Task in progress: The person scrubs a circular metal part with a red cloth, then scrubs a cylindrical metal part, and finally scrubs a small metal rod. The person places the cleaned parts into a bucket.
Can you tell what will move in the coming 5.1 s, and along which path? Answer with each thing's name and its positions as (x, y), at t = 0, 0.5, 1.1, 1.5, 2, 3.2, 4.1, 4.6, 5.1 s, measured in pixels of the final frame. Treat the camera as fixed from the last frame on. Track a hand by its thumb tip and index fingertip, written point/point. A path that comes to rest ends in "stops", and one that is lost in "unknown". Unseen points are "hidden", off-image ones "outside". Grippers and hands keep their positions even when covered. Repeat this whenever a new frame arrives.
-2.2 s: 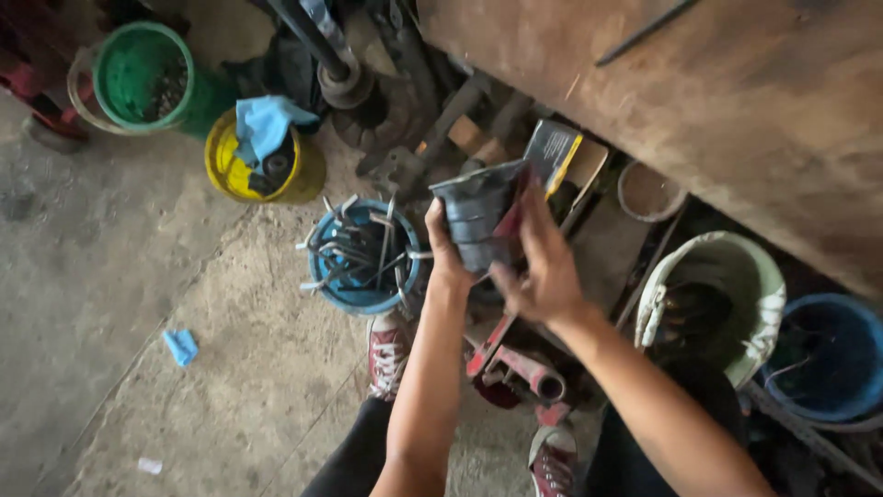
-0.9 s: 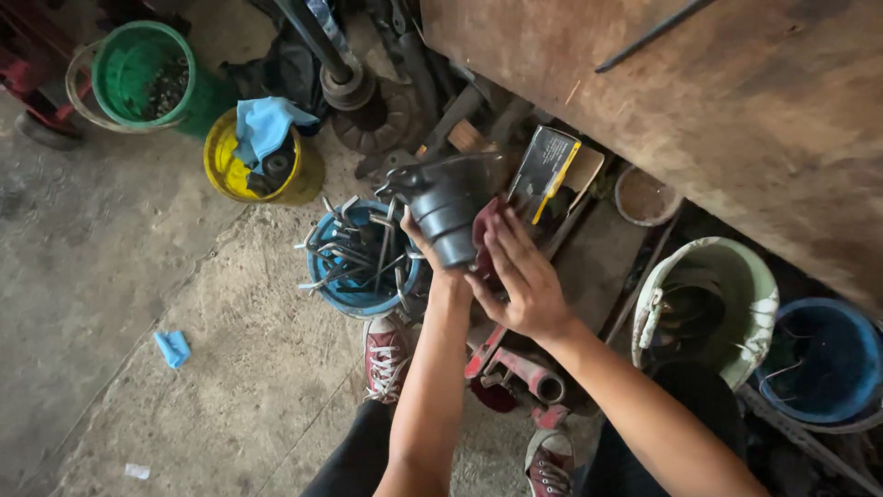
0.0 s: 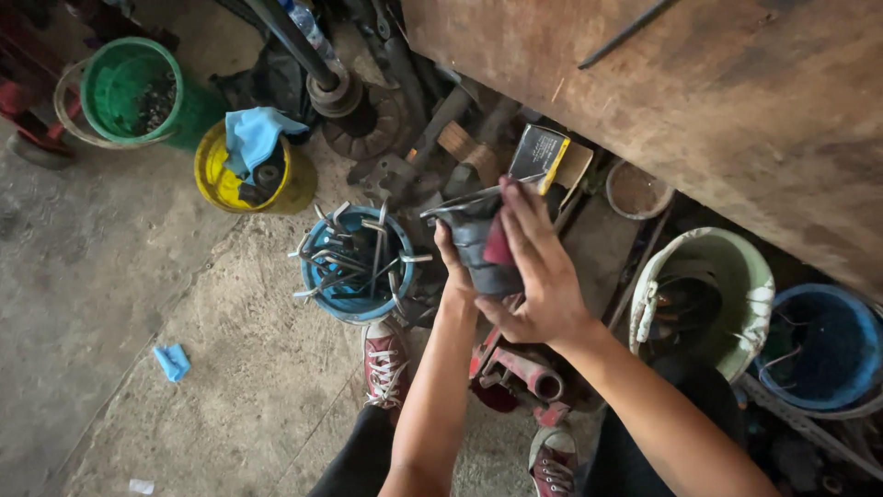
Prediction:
dark cylindrical metal part with flange: (479, 240) (480, 236) (479, 239) (480, 229) (482, 205) (467, 226) (445, 209) (452, 228) (452, 230)
red cloth: (498, 240) (505, 229) (499, 210) (500, 210) (471, 226) (501, 235) (465, 233) (481, 203) (487, 223)
left hand: (433, 224)/(489, 199) (438, 223)/(495, 203) (443, 221)/(498, 207) (448, 220)/(492, 206) (443, 219)/(483, 205) (420, 226)/(466, 201) (441, 223)/(472, 201) (404, 235)/(455, 200) (406, 234)/(460, 202)
right hand: (486, 287)/(516, 199) (501, 261)/(508, 210) (489, 265)/(498, 214) (485, 248)/(493, 213) (461, 271)/(458, 238) (474, 245)/(489, 188) (456, 285)/(443, 247) (463, 278)/(463, 222) (470, 272)/(474, 210)

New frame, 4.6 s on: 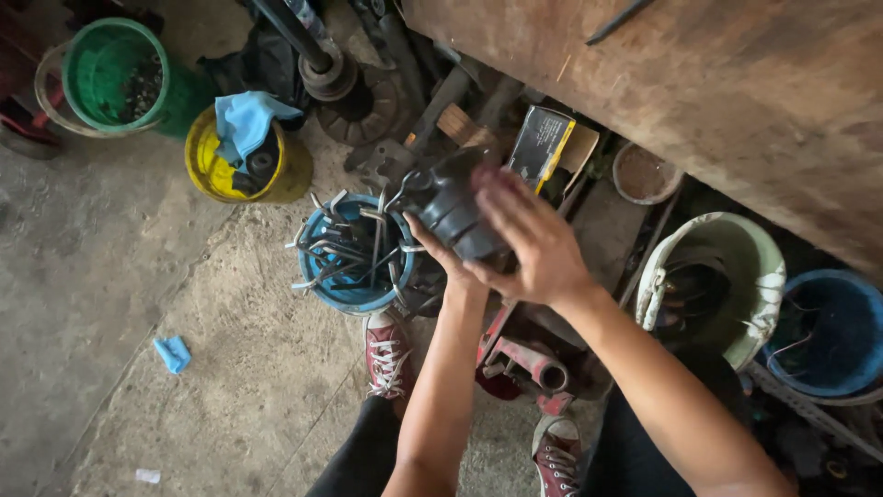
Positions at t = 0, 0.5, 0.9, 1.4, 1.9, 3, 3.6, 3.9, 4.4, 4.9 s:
dark cylindrical metal part with flange: (457, 211) (456, 213) (459, 218) (470, 217) (469, 224) (491, 212) (661, 219) (747, 281) outside (807, 436)
red cloth: (487, 184) (494, 205) (485, 207) (510, 222) (506, 223) (533, 207) (778, 228) outside outside outside
left hand: (408, 219)/(459, 183) (409, 218)/(464, 184) (415, 220)/(476, 182) (423, 222)/(486, 190) (429, 226)/(485, 192) (449, 207)/(516, 178) (623, 186)/(703, 195) (721, 238)/(779, 263) outside (846, 403)/(833, 459)
right hand: (469, 263)/(468, 204) (476, 256)/(480, 192) (474, 266)/(473, 208) (494, 254)/(508, 182) (493, 263)/(498, 205) (513, 241)/(537, 174) (725, 245)/(818, 193) (832, 331)/outside outside outside

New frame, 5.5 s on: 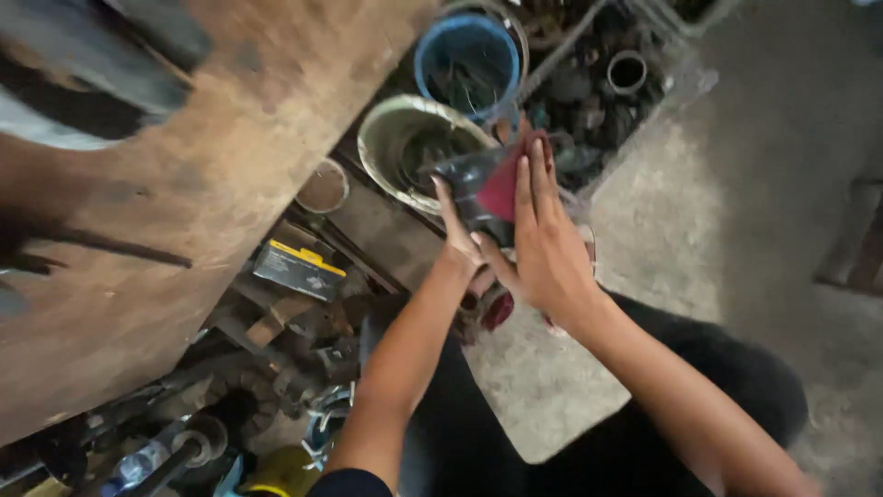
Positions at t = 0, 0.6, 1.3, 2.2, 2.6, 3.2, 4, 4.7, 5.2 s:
dark cylindrical metal part with flange: (472, 193) (489, 183) (487, 182) (479, 196) (479, 195) (481, 203) (479, 195) (485, 197) (496, 178)
red cloth: (502, 191) (513, 194) (518, 182) (503, 194) (509, 188) (505, 198) (504, 191) (505, 190) (490, 207)
left hand: (431, 178)/(503, 157) (457, 173)/(532, 160) (461, 180)/(522, 163) (457, 197)/(510, 163) (459, 190)/(511, 178) (459, 195)/(513, 184) (454, 185)/(505, 177) (470, 189)/(519, 177) (452, 180)/(518, 186)
right hand: (477, 242)/(531, 161) (488, 245)/(541, 173) (489, 218)/(547, 157) (488, 259)/(507, 186) (487, 231)/(521, 165) (490, 241)/(513, 183) (488, 242)/(507, 183) (489, 244)/(511, 182) (472, 279)/(481, 215)

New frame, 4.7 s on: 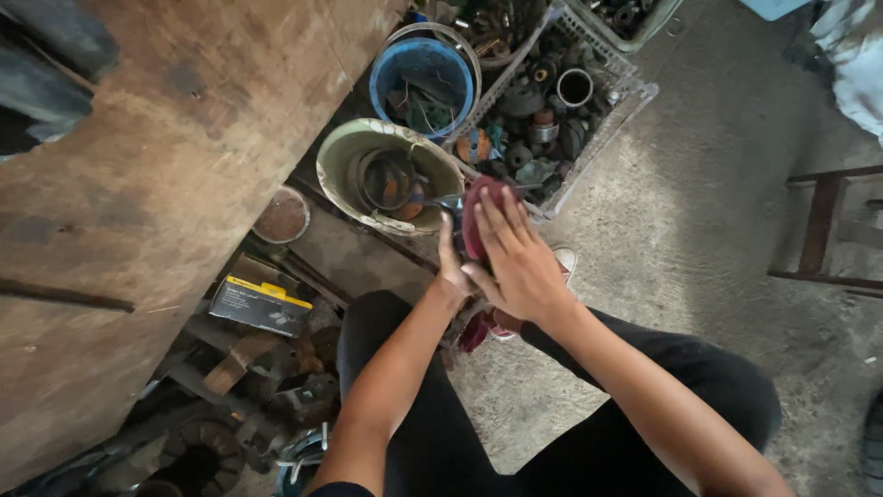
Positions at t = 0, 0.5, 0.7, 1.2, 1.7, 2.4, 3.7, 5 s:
dark cylindrical metal part with flange: (455, 221) (465, 202) (453, 208) (471, 194) (479, 198) (490, 214) (477, 200) (459, 212)
red cloth: (476, 214) (462, 231) (477, 211) (488, 212) (486, 228) (468, 227) (476, 222) (470, 215)
left hand: (440, 214)/(487, 199) (421, 206)/(487, 208) (437, 209)/(486, 198) (451, 198)/(509, 191) (432, 194)/(484, 196) (441, 203)/(492, 200) (430, 198)/(486, 195) (423, 201)/(480, 198)
right hand: (465, 269)/(481, 206) (450, 307)/(454, 241) (465, 278)/(472, 211) (470, 275)/(485, 210) (453, 297)/(452, 237) (449, 301)/(454, 239) (452, 286)/(473, 222) (441, 281)/(463, 217)

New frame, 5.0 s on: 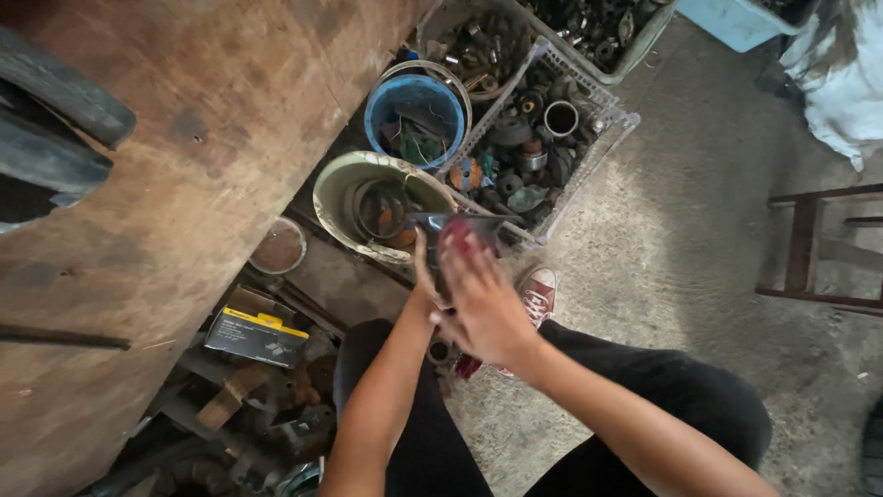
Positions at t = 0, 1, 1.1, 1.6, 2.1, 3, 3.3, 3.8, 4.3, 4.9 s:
dark cylindrical metal part with flange: (450, 240) (444, 245) (455, 248) (456, 247) (456, 252) (450, 247) (438, 250) (489, 291) (481, 287) (491, 300)
red cloth: (461, 242) (457, 232) (453, 238) (428, 253) (424, 261) (487, 235) (454, 224) (469, 222) (484, 220) hidden
left hand: (415, 230)/(470, 226) (413, 238)/(454, 222) (411, 238)/(450, 224) (404, 237)/(443, 227) (406, 238)/(450, 216) (408, 236)/(452, 230) (403, 234)/(449, 219) (481, 261)/(490, 257) (471, 258)/(476, 247) (496, 276)/(480, 246)
right hand: (434, 305)/(454, 244) (433, 303)/(444, 241) (430, 307)/(439, 246) (414, 329)/(414, 265) (413, 330)/(421, 269) (458, 258)/(502, 211) (440, 280)/(459, 218) (479, 251)/(482, 240) (483, 259)/(462, 222) (481, 259)/(474, 245)

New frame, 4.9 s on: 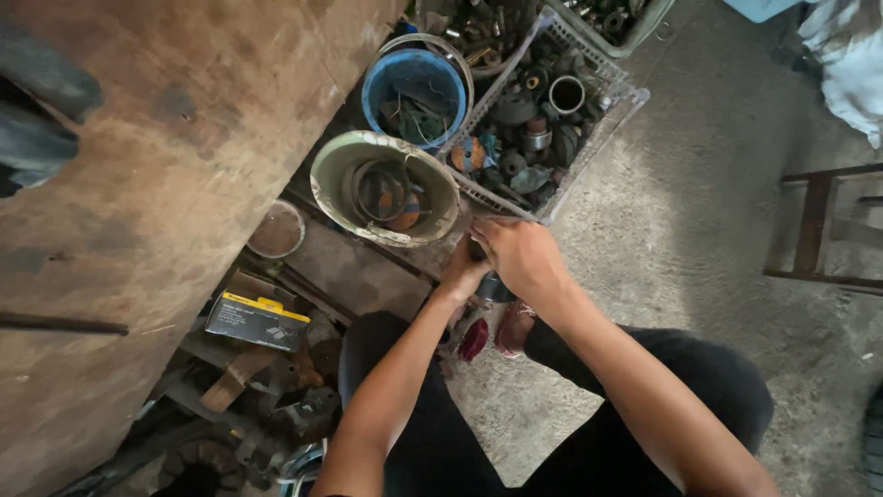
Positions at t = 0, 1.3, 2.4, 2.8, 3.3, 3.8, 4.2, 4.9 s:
dark cylindrical metal part with flange: (493, 279) (439, 252) (425, 232) (441, 243) (439, 242) (431, 250) (421, 250) (471, 243)
red cloth: hidden (470, 187) (455, 231) (460, 236) (466, 242) (455, 231) (450, 253) (495, 244)
left hand: (498, 255)/(482, 224) (392, 230)/(450, 220) (388, 226)/(430, 196) (388, 237)/(421, 208) (393, 222)/(438, 210) (393, 228)/(443, 205) (368, 227)/(400, 201) (423, 218)/(475, 212)
right hand: (483, 238)/(476, 224) (484, 239)/(466, 193) (429, 276)/(472, 211) (427, 283)/(462, 223) (437, 293)/(480, 229) (423, 290)/(451, 215) (419, 305)/(464, 236) (464, 288)/(514, 216)

